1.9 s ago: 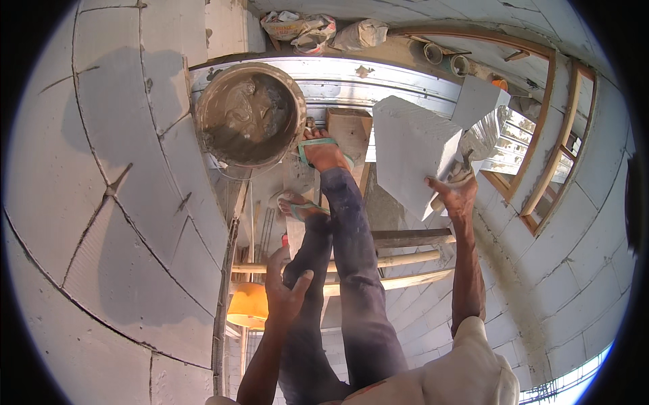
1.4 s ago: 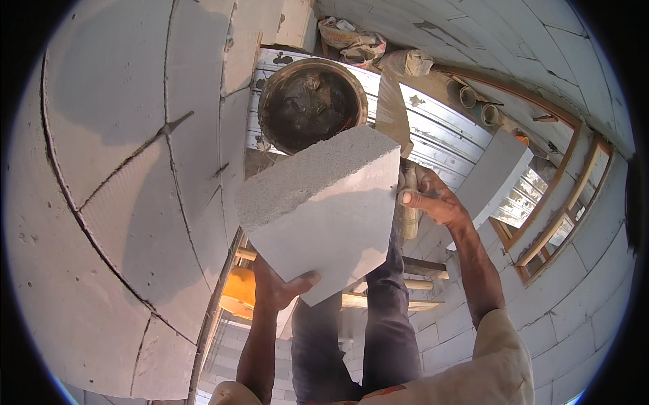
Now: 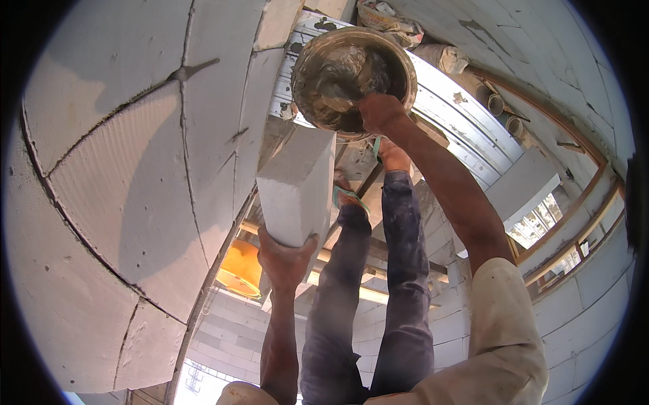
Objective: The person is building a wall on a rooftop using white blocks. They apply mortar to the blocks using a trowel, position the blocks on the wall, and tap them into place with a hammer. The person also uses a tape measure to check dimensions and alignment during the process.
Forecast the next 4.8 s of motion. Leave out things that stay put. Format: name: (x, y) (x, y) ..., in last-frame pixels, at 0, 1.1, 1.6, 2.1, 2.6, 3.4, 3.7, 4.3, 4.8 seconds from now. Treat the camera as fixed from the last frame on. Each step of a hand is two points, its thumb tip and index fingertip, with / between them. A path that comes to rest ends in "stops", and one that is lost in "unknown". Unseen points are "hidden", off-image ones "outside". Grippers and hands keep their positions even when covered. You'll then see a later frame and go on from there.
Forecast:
short white concrete block: (298, 184) (306, 181) (307, 178) (293, 195) (303, 373) hidden hidden hidden hidden
wooden-handled trowel: (347, 97) (353, 149) (367, 131) (385, 111) (374, 125) stops
left hand: (312, 236)/(278, 225) (321, 222)/(284, 205) (324, 221)/(285, 204) (312, 247)/(272, 231) (311, 385)/(249, 349) unknown
right hand: (366, 118)/(368, 114) (408, 187)/(397, 159) (405, 170)/(402, 145) (393, 160)/(401, 131) (373, 322)/(379, 272) unknown

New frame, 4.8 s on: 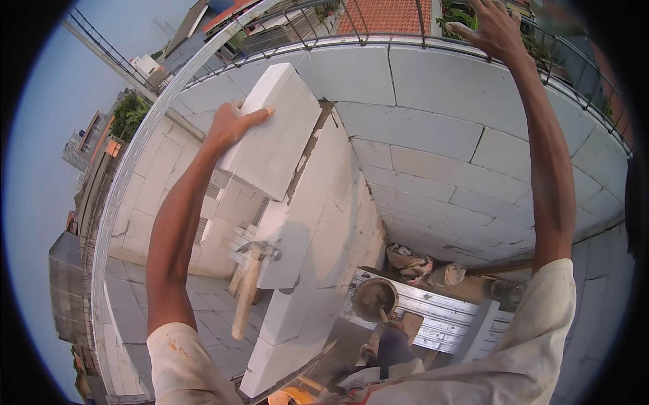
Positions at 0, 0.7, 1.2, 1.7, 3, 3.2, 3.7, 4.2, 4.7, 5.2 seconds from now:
short white concrete block: (274, 130) (289, 119) (292, 116) (293, 119) (270, 148) (270, 148) (279, 128) (283, 124) (280, 119) (274, 119)
claw hammer with wooden handle: (248, 283) (248, 283) (248, 283) (248, 283) (322, 296) (366, 302) (436, 327) (448, 321) (404, 236) (349, 141)
left hand: (270, 114)/(253, 113) (292, 103)/(272, 102) (296, 101)/(269, 101) (299, 102)/(272, 103) (318, 332)/(305, 318) (328, 313)/(313, 294) (305, 180)/(264, 169) (305, 178)/(271, 171) (298, 163)/(261, 162) (286, 148)/(252, 150)
right hand: (452, 22)/outside (454, 26)/(462, 13) (459, 28)/outside (462, 28)/outside (310, 313)/(309, 302) (357, 297)/(350, 295) (432, 336)/(434, 341) (443, 332)/(444, 336) (397, 240)/(407, 222) (339, 141)/(346, 135)

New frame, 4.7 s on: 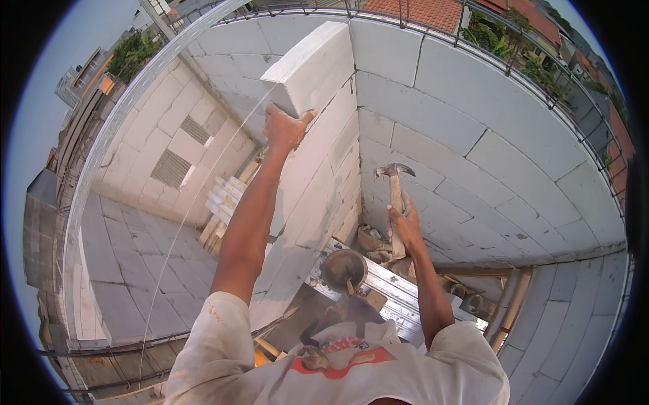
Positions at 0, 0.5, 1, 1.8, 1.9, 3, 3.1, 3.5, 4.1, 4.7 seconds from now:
claw hammer with wooden handle: (396, 205) (363, 105) (354, 99) (359, 139) (348, 156) (311, 168) (317, 148) (326, 165) (358, 10) (362, 19)
left hand: (311, 115)/(274, 106) (306, 97)/(270, 92) (305, 98)/(270, 91) (310, 96)/(272, 90) (311, 96)/(271, 89) (310, 95)/(271, 89) (311, 95)/(273, 88) (309, 96)/(275, 89) (314, 95)/(283, 87) (317, 96)/(286, 86)
right hand: (389, 207)/(399, 195) (355, 104)/(363, 101) (351, 97)/(357, 94) (355, 144)/(368, 126) (350, 169)/(359, 144) (324, 173)/(310, 148) (327, 166)/(316, 140) (338, 174)/(344, 155) (355, 10)/outside (360, 18)/(367, 13)

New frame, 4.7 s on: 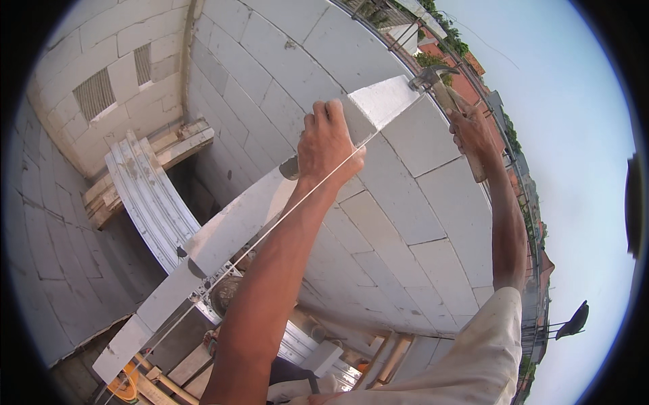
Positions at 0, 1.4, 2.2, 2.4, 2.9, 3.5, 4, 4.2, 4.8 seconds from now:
short white concrete block: (377, 109) (383, 119) (380, 134) (376, 130) (384, 129) (362, 179) (365, 172) (367, 169) (370, 161)
claw hammer with wooden handle: (454, 116) (356, 307) (315, 342) (306, 294) (316, 207) (278, 306) outside outside (263, 382)
left hand: (357, 146)/(337, 111) (341, 153)/(304, 117) (354, 139)/(321, 103) (343, 134)/(308, 98) (345, 138)/(311, 99) (348, 160)/(322, 120) (200, 395)/(192, 394) (195, 399)/(185, 396) (197, 403)/(186, 395)
right hand: (447, 110)/(448, 105) (343, 310)/(345, 317) (308, 355)/(315, 351) (303, 310)/(309, 303) (306, 212)/(326, 212) (277, 318)/(275, 322) outside outside (258, 388)/(259, 388)

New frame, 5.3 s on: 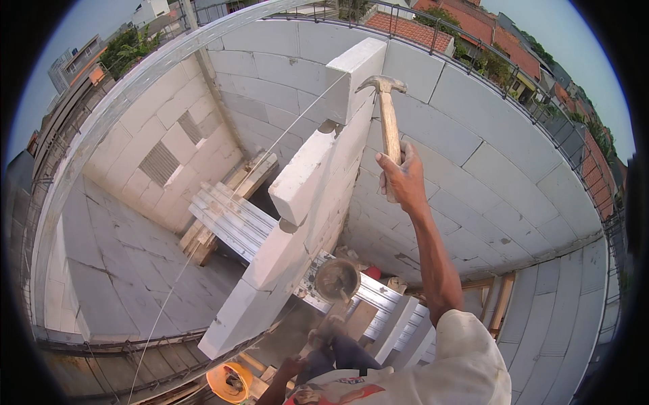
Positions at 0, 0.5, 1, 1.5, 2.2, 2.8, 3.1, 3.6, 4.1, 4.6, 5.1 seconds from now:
wooden-handled trowel: (342, 293) (342, 293) (342, 293) (342, 293) (343, 284) (355, 279) (346, 305) (312, 359) (276, 361) (219, 324) (260, 286)
claw hammer with wooden handle: (389, 132) (362, 154) (335, 173) (380, 212) hidden hidden hidden hidden (338, 180) stops
dark mortar bucket: (337, 280) (337, 280) (337, 280) (337, 280) (337, 280) (335, 276) (324, 299) (302, 356) (272, 373) (253, 392) (258, 385)
left hand: (307, 361)/(301, 359) (305, 368)/(302, 373) (300, 360)/(294, 359) (304, 385)/(298, 381) (322, 322)/(321, 326) (332, 288)/(328, 287) (318, 313)/(314, 309) (289, 368)/(285, 360) (275, 384)/(272, 381) (265, 400)/(264, 398) (267, 396)/(265, 392)
right hand: (379, 153)/(390, 147) (367, 180)/(381, 162) (355, 192)/(353, 174) (398, 174)/(389, 174) (340, 295)/(346, 292) (362, 294)/(367, 288) (355, 318)/(359, 313) (319, 364)/(325, 357) (298, 363)/(302, 351) (241, 317)/(235, 307) (288, 285)/(275, 276)

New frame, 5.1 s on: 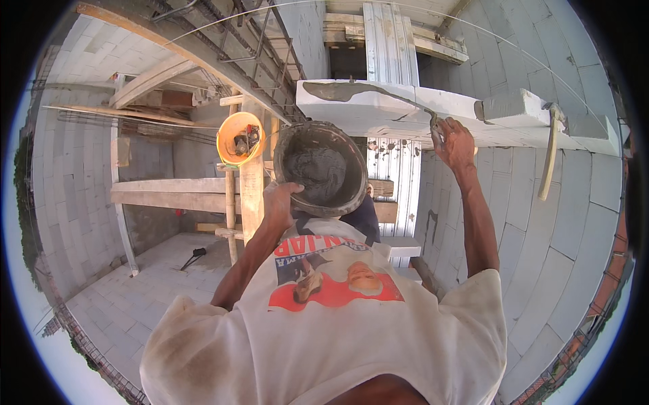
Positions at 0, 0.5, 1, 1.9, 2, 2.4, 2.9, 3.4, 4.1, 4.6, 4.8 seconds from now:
wooden-handled trowel: (421, 108) (361, 177) (402, 127) (381, 178) (376, 185) (409, 157) (481, 114) (397, 170) (398, 140) (467, 110) (465, 119)
dark mortar bucket: (320, 169) (357, 167) (354, 165) (367, 171) (371, 171) (373, 168) (364, 172) (370, 173) (352, 166) (354, 168) (356, 172)
left hand: (300, 185)/(299, 180) (329, 178)/(327, 166) (325, 179)/(325, 174) (339, 181)/(336, 171) (341, 180)/(340, 169) (339, 179)/(338, 170) (328, 185)/(323, 174) (338, 182)/(337, 172) (322, 181)/(322, 171) (322, 180)/(321, 173) (321, 186)/(320, 175)
right hand: (434, 135)/(435, 119) (373, 188)/(380, 183) (421, 150)/(421, 140) (393, 193)/(398, 189) (386, 195)/(391, 191) (423, 180)/(424, 174) (485, 139)/(488, 128) (410, 195)/(415, 190) (409, 165)/(415, 164) (475, 134)/(474, 125) (461, 144)/(471, 145)

